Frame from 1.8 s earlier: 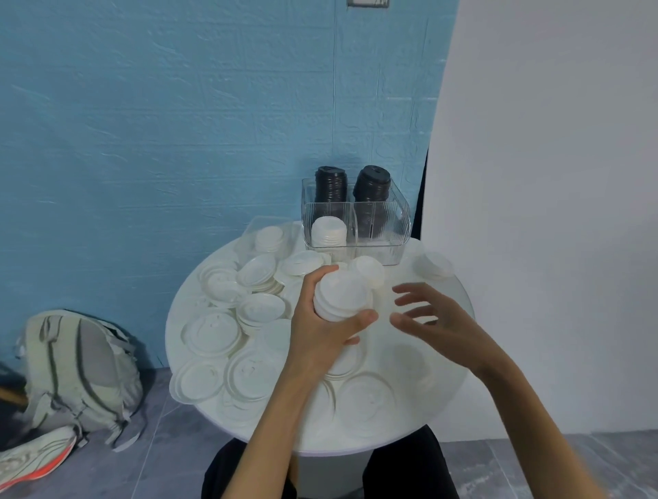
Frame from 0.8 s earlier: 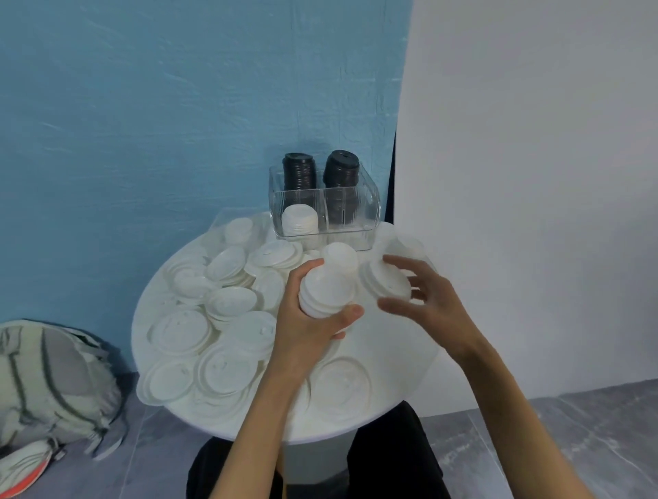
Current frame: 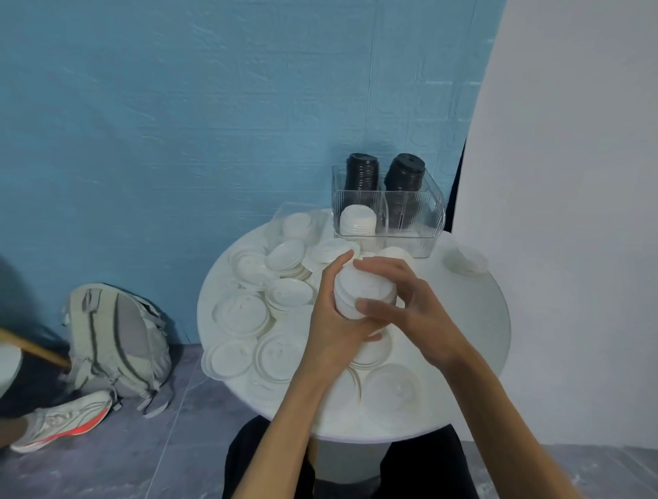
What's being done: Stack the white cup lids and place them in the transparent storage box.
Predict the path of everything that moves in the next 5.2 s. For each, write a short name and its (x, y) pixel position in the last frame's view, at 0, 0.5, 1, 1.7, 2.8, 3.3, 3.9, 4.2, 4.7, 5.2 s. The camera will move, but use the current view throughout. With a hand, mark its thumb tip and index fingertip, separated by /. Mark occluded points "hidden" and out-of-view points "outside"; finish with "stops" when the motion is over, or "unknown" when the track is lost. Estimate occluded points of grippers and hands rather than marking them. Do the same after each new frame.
stack of white cup lids: (363, 298) (356, 296) (367, 300) (363, 304) (345, 293) (333, 296) (286, 301) (288, 304) (293, 305) (324, 306)
white cup lid: (391, 391) (391, 391) (391, 391) (422, 338) (349, 278) (335, 285) hidden hidden hidden hidden
white cup lid: (338, 389) (338, 389) (338, 389) (338, 389) (338, 389) (338, 389) (331, 386) (333, 386) (365, 341) (332, 281)
left hand: (393, 307)/(355, 250) (385, 312)/(358, 262) (399, 319)/(364, 269) (393, 325)/(358, 274) (376, 296)/(330, 244) (364, 310)/(327, 263) (323, 316)/(276, 271) (325, 319)/(277, 271) (328, 323)/(283, 275) (354, 323)/(310, 255)
right hand: (356, 305)/(357, 267) (358, 309)/(363, 262) (384, 419)/(401, 337) (411, 362)/(422, 311) (339, 312)/(347, 263) (329, 318)/(336, 263) (300, 430)/(316, 357) (303, 430)/(321, 353) (333, 384)/(355, 313) (302, 315)/(320, 258)

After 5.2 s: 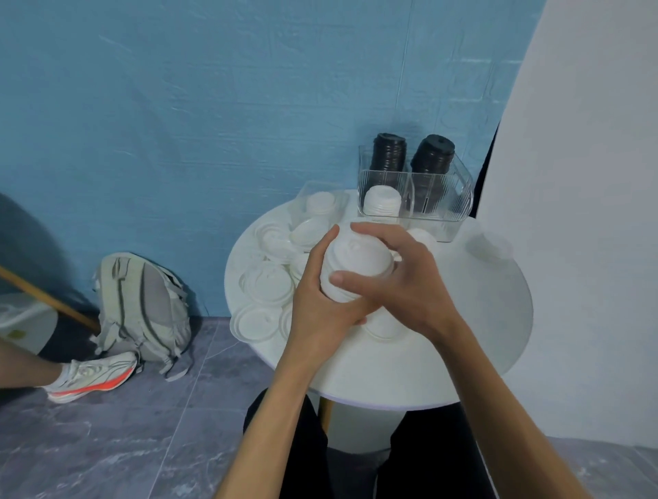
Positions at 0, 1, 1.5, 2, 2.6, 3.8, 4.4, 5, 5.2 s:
stack of white cup lids: (353, 276) (346, 265) (352, 269) (357, 270) (356, 271) (355, 271) (370, 273) (373, 273) (376, 274)
white cup lid: (385, 322) (385, 322) (405, 314) (405, 326) (399, 326) (405, 327) (401, 222) (377, 242) hidden
left hand: (381, 294)/(342, 226) (381, 276)/(336, 228) (385, 278)/(340, 228) (389, 283)/(346, 232) (390, 282)/(344, 232) (391, 286)/(344, 234) (408, 281)/(372, 234) (393, 272)/(358, 224) (386, 266)/(362, 232)
right hand: (334, 281)/(352, 228) (359, 331)/(387, 272) (378, 332)/(397, 276) (377, 352)/(396, 295) (375, 347)/(389, 294) (387, 352)/(384, 297) (389, 236)/(409, 203) (386, 265)/(372, 239) (397, 248)/(374, 243)

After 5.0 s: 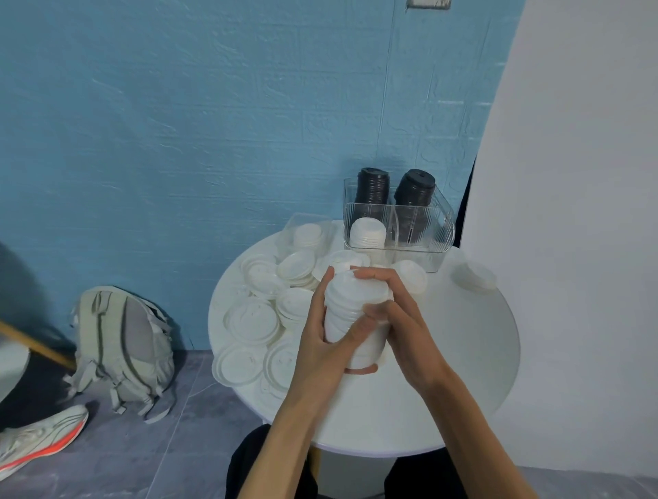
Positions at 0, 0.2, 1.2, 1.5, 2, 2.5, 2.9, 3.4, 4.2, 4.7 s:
stack of white cup lids: (357, 314) (360, 315) (357, 309) (376, 282) (384, 238) (377, 196) (372, 201) (371, 200) (368, 208) (369, 208)
left hand: (376, 314)/(340, 265) (369, 308)/(345, 272) (379, 312)/(349, 272) (397, 276)/(368, 243) (397, 228)/(374, 205) (389, 183)/(367, 170) (382, 191)/(359, 179) (378, 196)/(359, 178) (370, 209)/(360, 193) (371, 212)/(365, 195)
right hand: (369, 306)/(356, 278) (379, 289)/(357, 282) (374, 283)/(362, 266) (387, 259)/(382, 239) (395, 217)/(397, 211) (394, 176)/(387, 176) (389, 184)/(389, 182) (388, 194)/(384, 184) (377, 209)/(373, 196) (379, 209)/(377, 198)

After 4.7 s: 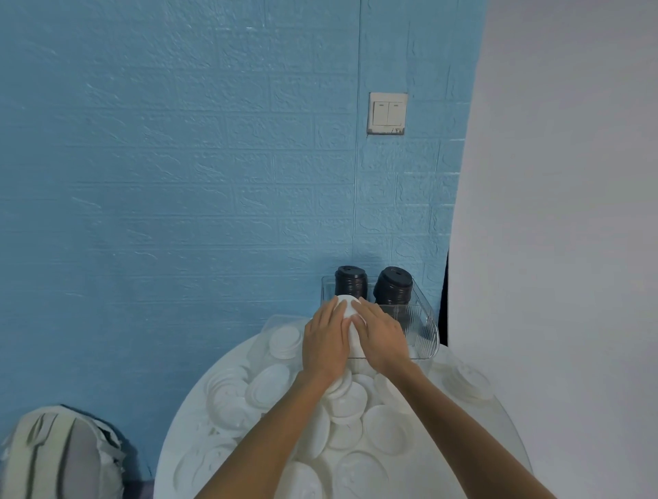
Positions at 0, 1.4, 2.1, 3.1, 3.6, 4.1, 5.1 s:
short stack of white cup lids: (298, 484) (298, 484) (298, 484) (311, 492) outside outside outside
white cup lid: (360, 476) (360, 476) (360, 476) (360, 476) (373, 490) outside outside
left hand: (349, 319)/(342, 299) (328, 422)/(319, 376) outside/(301, 489) outside/(318, 481) outside/(319, 493) outside/(298, 464) outside/(336, 460)
right hand: (357, 315)/(354, 302) (360, 446)/(361, 403) outside/(337, 484) outside/(351, 459) outside/(363, 479) outside/(323, 476) outside/(348, 446)

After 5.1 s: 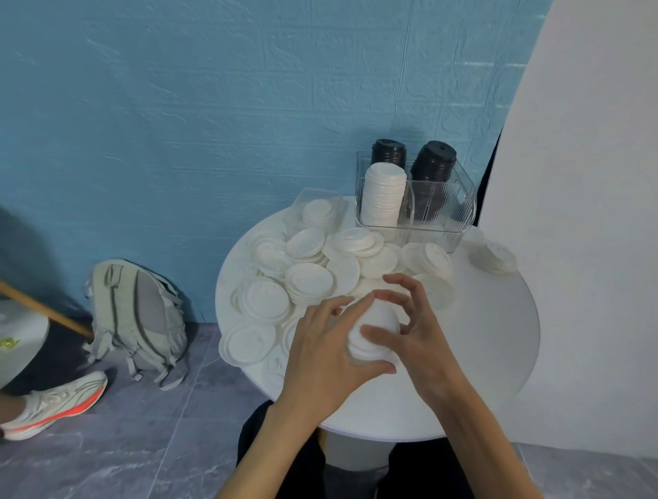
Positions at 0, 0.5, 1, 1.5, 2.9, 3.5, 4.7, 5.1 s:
short stack of white cup lids: (371, 333) (360, 332) (319, 327) (321, 331) (346, 339) (307, 327) (329, 323) (336, 330)
white cup lid: hidden hidden (351, 316) (356, 311) (349, 336) hidden hidden hidden
white cup lid: hidden hidden hidden hidden hidden (348, 313) (343, 313) (339, 326)
left hand: (399, 370)/(371, 291) (381, 358)/(372, 302) (341, 349)/(321, 296) (340, 352)/(324, 299) (364, 366)/(356, 308) (326, 349)/(310, 296) (350, 346)/(319, 272) (364, 355)/(335, 279)
right hand: (362, 332)/(383, 281) (344, 346)/(369, 280) (337, 339)/(344, 298) (342, 327)/(359, 287) (326, 340)/(349, 284) (342, 336)/(344, 303) (333, 349)/(343, 290) (325, 335)/(328, 295)

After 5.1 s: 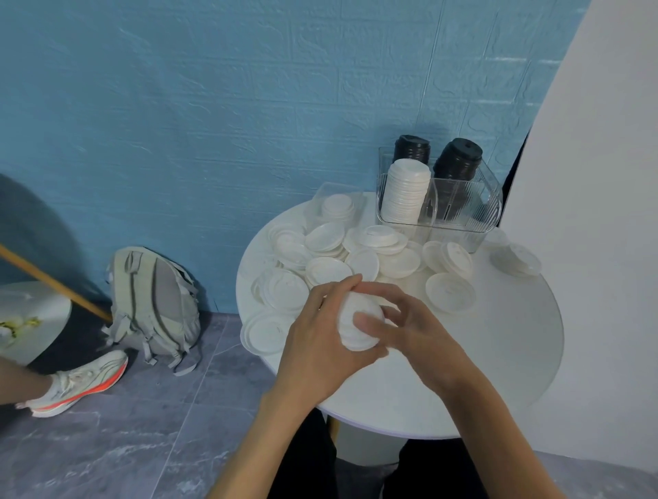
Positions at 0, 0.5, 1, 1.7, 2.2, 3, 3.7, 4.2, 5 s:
short stack of white cup lids: (360, 323) (360, 321) (303, 309) (315, 312) (345, 324) (363, 328) (360, 326) (338, 316) (332, 313)
white cup lid: hidden hidden (342, 340) (369, 309) (353, 310) (365, 320) (362, 322) hidden hidden
white cup lid: hidden hidden hidden hidden hidden hidden hidden (389, 312) (351, 304)
left hand: (386, 350)/(360, 272) (381, 348)/(368, 282) (322, 335)/(307, 275) (331, 335)/(316, 277) (369, 348)/(337, 264) (397, 372)/(373, 281) (382, 355)/(373, 293) (370, 345)/(346, 286) (367, 343)/(334, 276)
right hand: (350, 328)/(353, 289) (342, 330)/(365, 268) (317, 383)/(330, 313) (375, 316)/(367, 316) (361, 309)/(366, 289) (349, 327)/(349, 297) (352, 316)/(365, 295) (369, 331)/(388, 285) (338, 336)/(347, 294)

